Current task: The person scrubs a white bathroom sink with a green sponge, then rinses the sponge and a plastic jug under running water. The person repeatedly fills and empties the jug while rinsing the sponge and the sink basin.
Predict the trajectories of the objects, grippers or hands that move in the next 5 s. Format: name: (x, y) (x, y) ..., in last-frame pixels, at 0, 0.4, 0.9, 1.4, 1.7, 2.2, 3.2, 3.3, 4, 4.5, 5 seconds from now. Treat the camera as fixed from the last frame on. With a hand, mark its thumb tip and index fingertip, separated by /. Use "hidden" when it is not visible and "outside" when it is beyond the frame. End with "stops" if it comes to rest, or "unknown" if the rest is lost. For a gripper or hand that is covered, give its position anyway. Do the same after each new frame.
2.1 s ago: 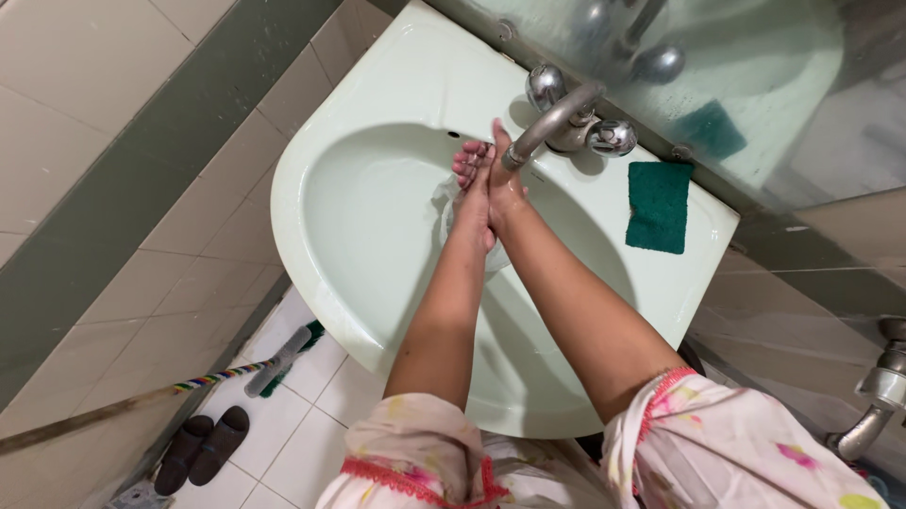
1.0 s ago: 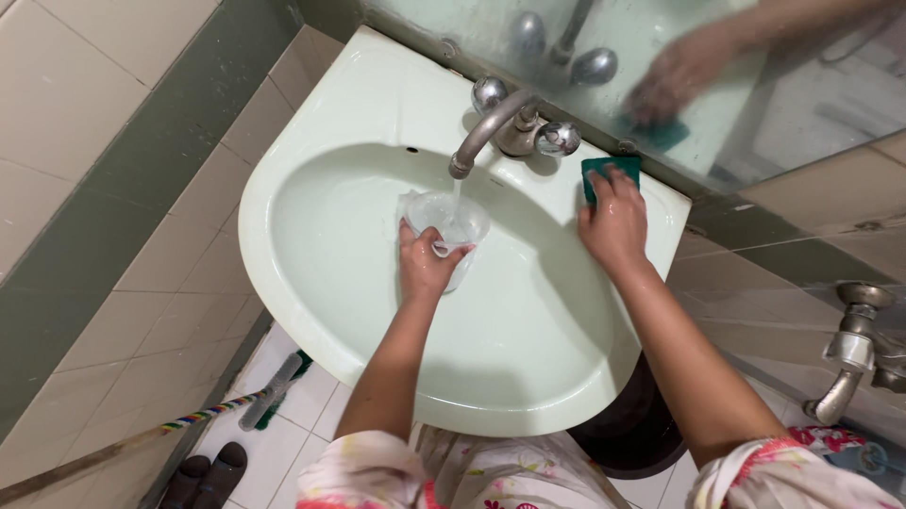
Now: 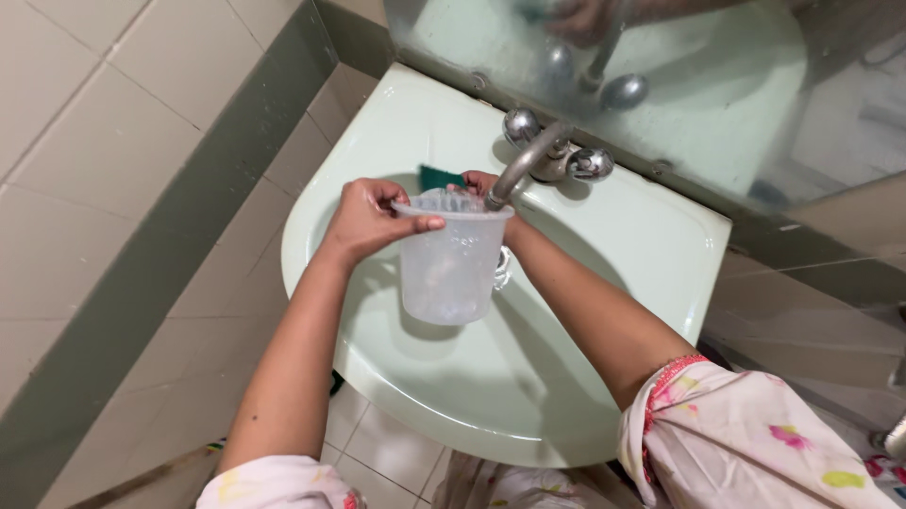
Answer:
green scouring sponge: (442, 181) (430, 170) (473, 127) (460, 115) (418, 131) (481, 129) (637, 219) (635, 231) (653, 232) stops
translucent plastic jug: (450, 262) (410, 236) (369, 132) (325, 93) (331, 68) (405, 128) (483, 249) (484, 251) (485, 246) (481, 251) (457, 278)
chrome tap knob: (592, 164) (592, 164) (592, 164) (592, 164) (592, 164) (592, 164) (592, 164) (592, 164) (573, 167) (568, 168) (591, 176)
left hand: (439, 223)/(406, 224) (408, 193)/(371, 192) (381, 193)/(353, 144) (375, 119)/(365, 113) (377, 117)/(365, 112) (424, 182)/(388, 140) (500, 290)/(468, 284) (503, 292)/(475, 285) (501, 287)/(476, 278) (503, 282)/(470, 281) (483, 289)/(447, 293)
right hand: (455, 189)/(455, 184) (434, 179)/(434, 166) (444, 159)/(461, 126) (423, 152)/(452, 113) (384, 184)/(391, 144) (452, 186)/(471, 136) (639, 237)/(642, 224) (625, 196)/(637, 182) (573, 185)/(585, 146) (564, 208)/(546, 183) (450, 205)/(437, 207)

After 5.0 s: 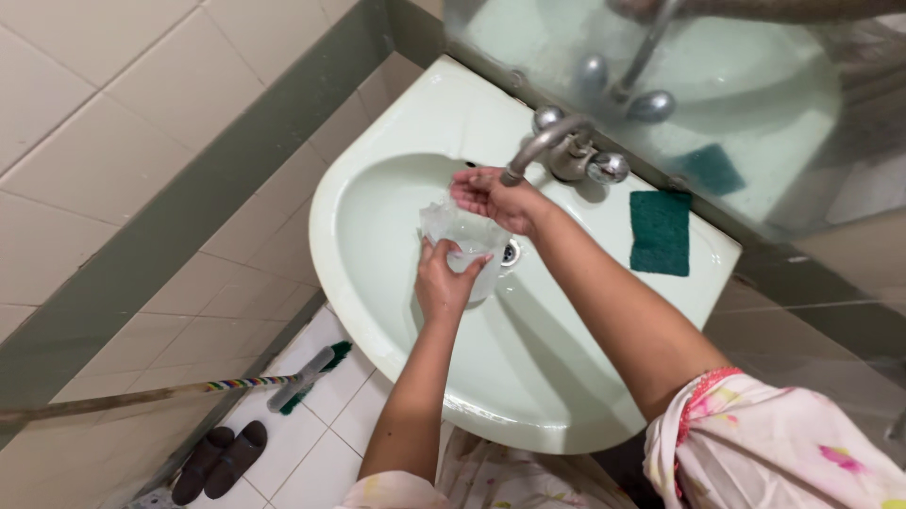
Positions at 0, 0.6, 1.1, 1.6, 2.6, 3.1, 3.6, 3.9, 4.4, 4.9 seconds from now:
translucent plastic jug: (467, 249) (490, 259) (503, 259) (503, 259) (503, 259) (508, 259) (378, 195) (383, 180) (402, 126) (358, 194)
left hand: (489, 260)/(455, 258) (491, 300)/(476, 272) (438, 216)/(449, 182) (397, 187)/(409, 147) (365, 265)/(341, 225) (364, 263)/(332, 226) (352, 229)/(332, 190) (356, 227)/(338, 185) (399, 187)/(401, 155) (352, 247)/(331, 209)
right hand: (473, 180)/(461, 180) (471, 155)/(453, 155) (533, 171)/(532, 176) (521, 169)/(517, 172) (468, 195)/(458, 192) (506, 297)/(525, 278) (395, 249)/(386, 218) (388, 233)/(379, 208) (399, 178)/(387, 157) (364, 235)/(369, 229)

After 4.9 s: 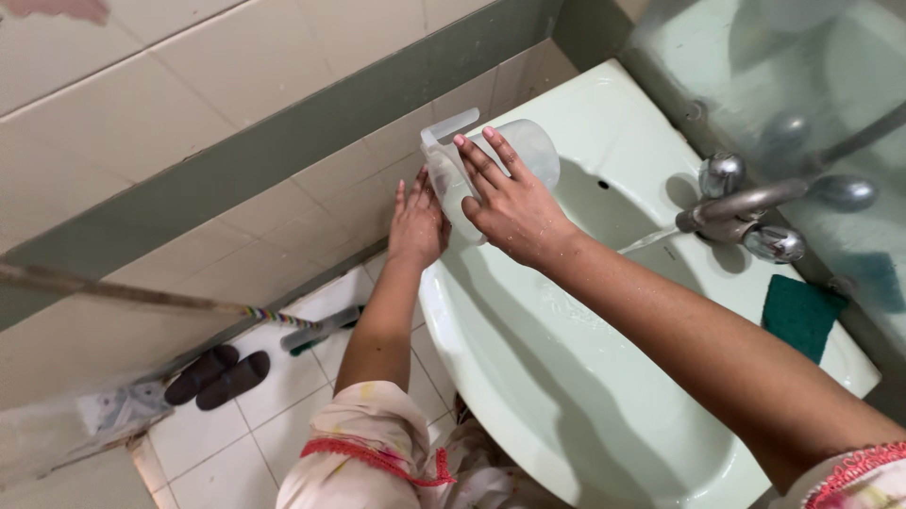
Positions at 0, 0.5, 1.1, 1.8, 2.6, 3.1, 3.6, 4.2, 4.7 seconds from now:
translucent plastic jug: (490, 170) (472, 229) (482, 344) (590, 481) outside (635, 362) (604, 297) (627, 325) (627, 325)
left hand: (442, 223)/(437, 178) (443, 271)/(425, 225) (450, 330)/(429, 292) (531, 419)/(485, 378) (640, 506)/(601, 455) (561, 395)/(547, 400) (549, 381)/(544, 375) (548, 340)/(547, 361) (525, 308)/(544, 314)
right hand: (489, 214)/(497, 209) (479, 266)/(485, 260) (490, 361)/(494, 351) (573, 479)/(581, 466) outside/(706, 508) (604, 340)/(629, 320) (581, 303)/(596, 276) (616, 205)/(620, 210) (561, 368)/(542, 363)

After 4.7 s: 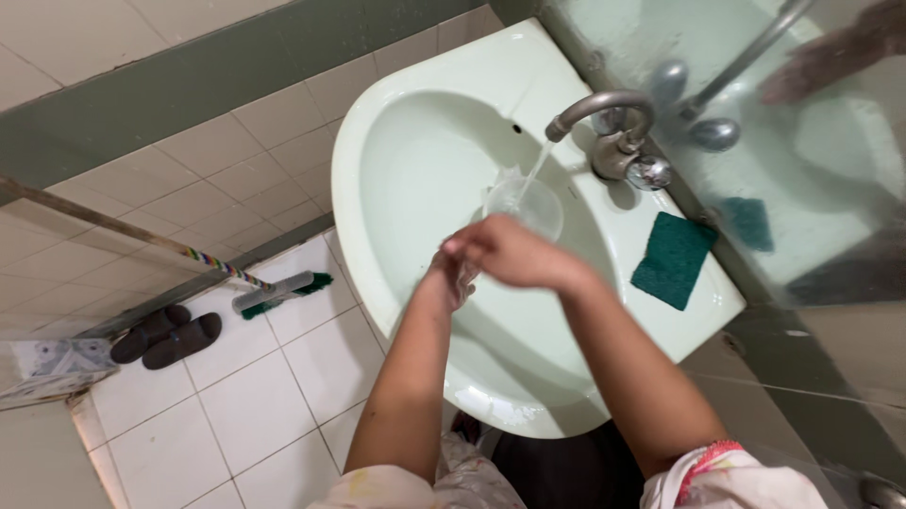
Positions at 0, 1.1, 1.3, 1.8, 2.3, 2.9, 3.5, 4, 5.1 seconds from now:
green scouring sponge: (674, 260) (674, 260) (674, 260) (674, 260) (674, 260) (674, 260) (674, 260) (674, 260) (675, 317)
translucent plastic jug: (524, 212) (525, 221) (521, 215) (471, 241) (458, 308) (543, 355) (676, 391) (621, 318) (635, 267)
left hand: (455, 232)/(475, 241) (438, 322)/(405, 285) (459, 335)/(444, 303) (412, 301)/(390, 263) (424, 332)/(415, 310) (497, 393)/(479, 381) (610, 415)/(610, 365) (552, 306)/(541, 315) (652, 349)/(707, 294)
right hand: (455, 248)/(447, 254) (501, 261)/(531, 227) (503, 252)/(530, 235) (478, 287)/(498, 258) (472, 357)/(475, 331) (558, 420)/(558, 401) (691, 464)/(683, 439) (616, 377)/(650, 367) (615, 337)/(636, 321)

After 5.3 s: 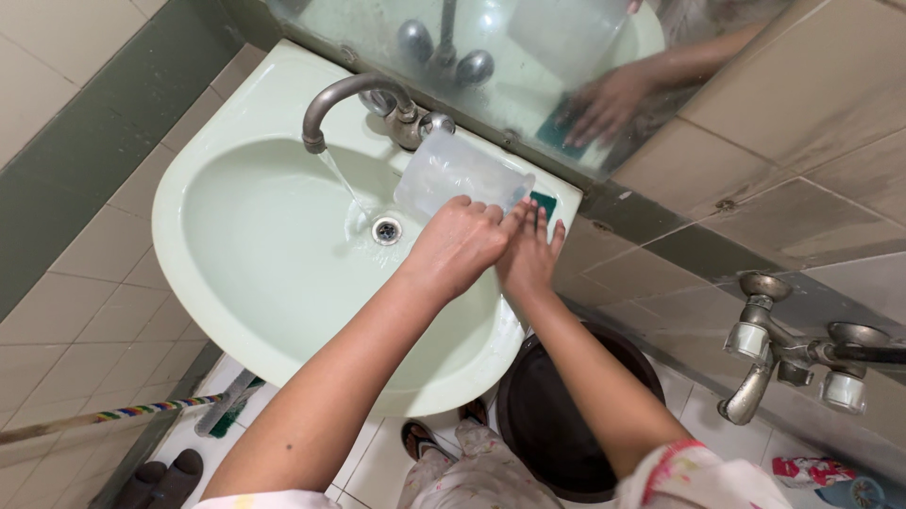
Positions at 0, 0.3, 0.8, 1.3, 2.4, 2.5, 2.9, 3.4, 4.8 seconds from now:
green scouring sponge: (539, 209) (507, 190) (436, 160) (409, 162) (433, 256) (393, 282) (380, 279) (305, 264) (385, 176)
translucent plastic jug: (460, 181) (475, 140) (342, 199) (336, 170) (342, 192) (338, 193) (322, 191) (324, 191) (317, 205)
left hand: (486, 239)/(516, 198) (499, 216)/(527, 176) (308, 197)/(292, 188) (307, 181)/(295, 175) (310, 199)/(298, 186) (307, 198)/(294, 183) (299, 201)/(283, 185) (311, 195)/(291, 176) (298, 208)/(293, 191)
right hand: (502, 236)/(524, 198) (489, 235)/(506, 199) (423, 181)/(430, 158) (412, 213)/(405, 192) (431, 298)/(428, 261) (406, 322)/(391, 286) (398, 302)/(386, 288) (324, 307)/(322, 273) (425, 214)/(400, 188)

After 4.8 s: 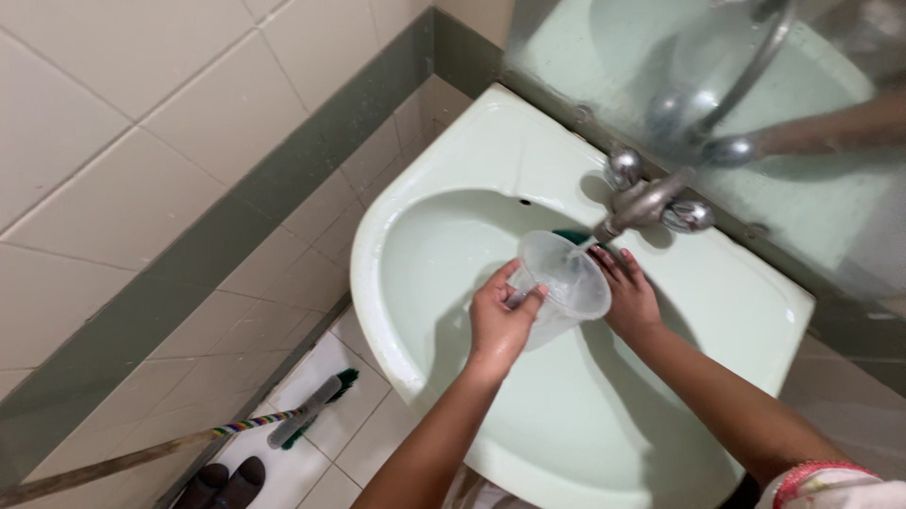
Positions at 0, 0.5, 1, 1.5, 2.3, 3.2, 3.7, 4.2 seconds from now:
green scouring sponge: (572, 239) (502, 210) (587, 256) (593, 301) stops
translucent plastic jug: (559, 286) (541, 289) (556, 284) (542, 294) (558, 291) stops
left hand: (543, 288)/(521, 260) (526, 290)/(500, 268) (536, 289)/(512, 265) (522, 298)/(503, 279) (536, 321)/(511, 284) (578, 279)/(573, 277) (521, 307)/(518, 299) (536, 304)/(496, 276)
right hand: (609, 288)/(588, 255) (528, 230)/(508, 208) (577, 291)/(569, 271) (559, 259)/(549, 259) (680, 224)/(642, 244) (662, 240)/(675, 218) (564, 240)/(551, 250) (566, 249)/(563, 255)

